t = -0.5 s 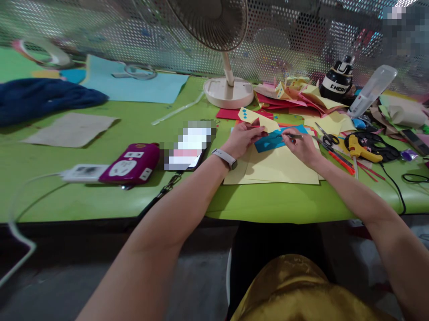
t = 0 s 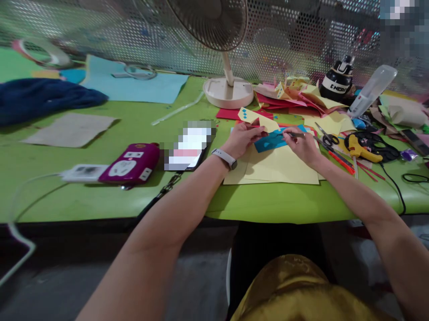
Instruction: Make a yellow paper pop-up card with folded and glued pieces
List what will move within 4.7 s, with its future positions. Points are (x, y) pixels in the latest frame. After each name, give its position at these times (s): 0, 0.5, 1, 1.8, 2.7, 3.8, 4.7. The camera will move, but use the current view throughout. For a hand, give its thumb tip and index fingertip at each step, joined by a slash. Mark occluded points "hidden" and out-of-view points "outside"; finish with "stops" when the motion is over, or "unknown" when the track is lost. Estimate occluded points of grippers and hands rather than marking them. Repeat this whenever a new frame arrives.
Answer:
blue paper strip: (277, 139) (277, 139) (277, 139) (277, 139) (277, 139) (281, 144) (283, 145)
left hand: (267, 129)/(261, 128) (266, 128)/(261, 129) (267, 129)/(261, 127) (267, 128)/(261, 127) (267, 128)/(262, 127) (273, 132)/(268, 131) (273, 133)/(268, 133)
right hand: (282, 134)/(280, 134) (282, 135)/(281, 134) (283, 135)/(280, 134) (280, 137)/(278, 136) (284, 134)/(280, 133) (291, 135)/(290, 138) (290, 139)/(288, 139)

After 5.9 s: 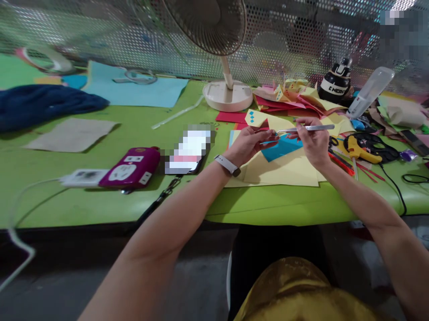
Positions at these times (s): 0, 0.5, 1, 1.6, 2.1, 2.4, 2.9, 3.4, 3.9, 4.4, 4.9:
metal tweezers: (306, 129) (304, 129) (305, 129) (307, 127) (313, 123) stops
right hand: (295, 118)/(292, 120) (294, 121)/(293, 120) (296, 121)/(294, 120) (297, 120)/(296, 121) (303, 117)/(300, 117) stops

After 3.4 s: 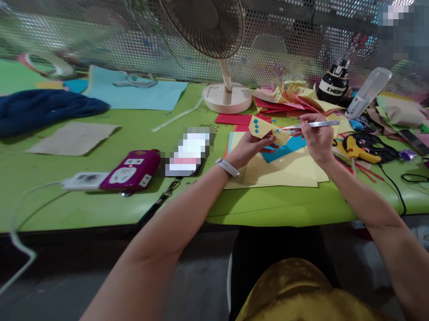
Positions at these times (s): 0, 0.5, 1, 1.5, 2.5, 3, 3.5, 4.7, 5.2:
metal tweezers: (311, 125) (312, 123) (312, 123) (313, 123) (302, 132) (302, 132) (300, 137) stops
right hand: (299, 117)/(298, 120) (302, 116)/(301, 117) (302, 116)/(300, 117) (302, 116)/(300, 117) (281, 136)/(285, 124) (283, 135)/(286, 124) (279, 137)/(282, 127) stops

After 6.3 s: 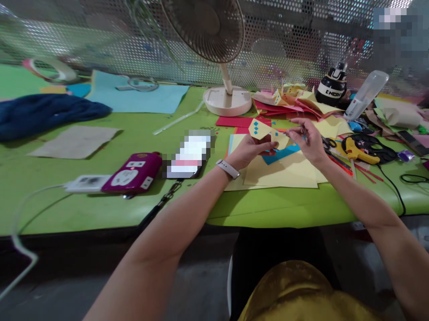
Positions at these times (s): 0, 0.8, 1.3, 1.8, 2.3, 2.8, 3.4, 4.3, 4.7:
yellow paper piece with blue diamonds: (269, 132) (261, 126) (263, 129) stops
metal tweezers: (304, 132) (311, 155) (313, 173) stops
yellow hot glue gun: (355, 152) (355, 152) (355, 152) (355, 152) (355, 151) (369, 134) (302, 140) stops
left hand: (278, 144)/(271, 144) (271, 136)/(267, 136) (273, 139)/(268, 138) (275, 141)/(269, 140) (276, 142)/(268, 138) stops
right hand: (288, 130)/(289, 121) (308, 154)/(299, 153) (312, 161)/(300, 156) (355, 160)/(357, 149) (359, 157)/(356, 148) (360, 140)/(361, 133) (288, 150)/(287, 143) stops

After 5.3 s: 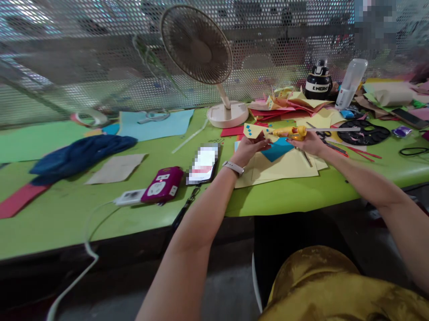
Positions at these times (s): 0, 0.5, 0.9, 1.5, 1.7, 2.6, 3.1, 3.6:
yellow hot glue gun: (292, 132) (292, 132) (292, 132) (292, 132) (292, 132) (320, 123) (333, 119) hidden

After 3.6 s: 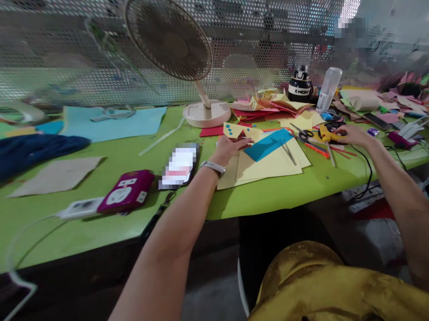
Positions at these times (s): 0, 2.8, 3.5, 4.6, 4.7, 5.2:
yellow paper piece with blue diamonds: (243, 131) (237, 124) (242, 132) (243, 132) (244, 133) (249, 134)
metal tweezers: (288, 152) (280, 118) (273, 133) (276, 128) (280, 123) (282, 120)
left hand: (255, 140)/(246, 137) (249, 132)/(241, 131) (251, 138)/(247, 138) (252, 138)/(249, 139) (254, 138)/(250, 140) (261, 142)/(255, 140)

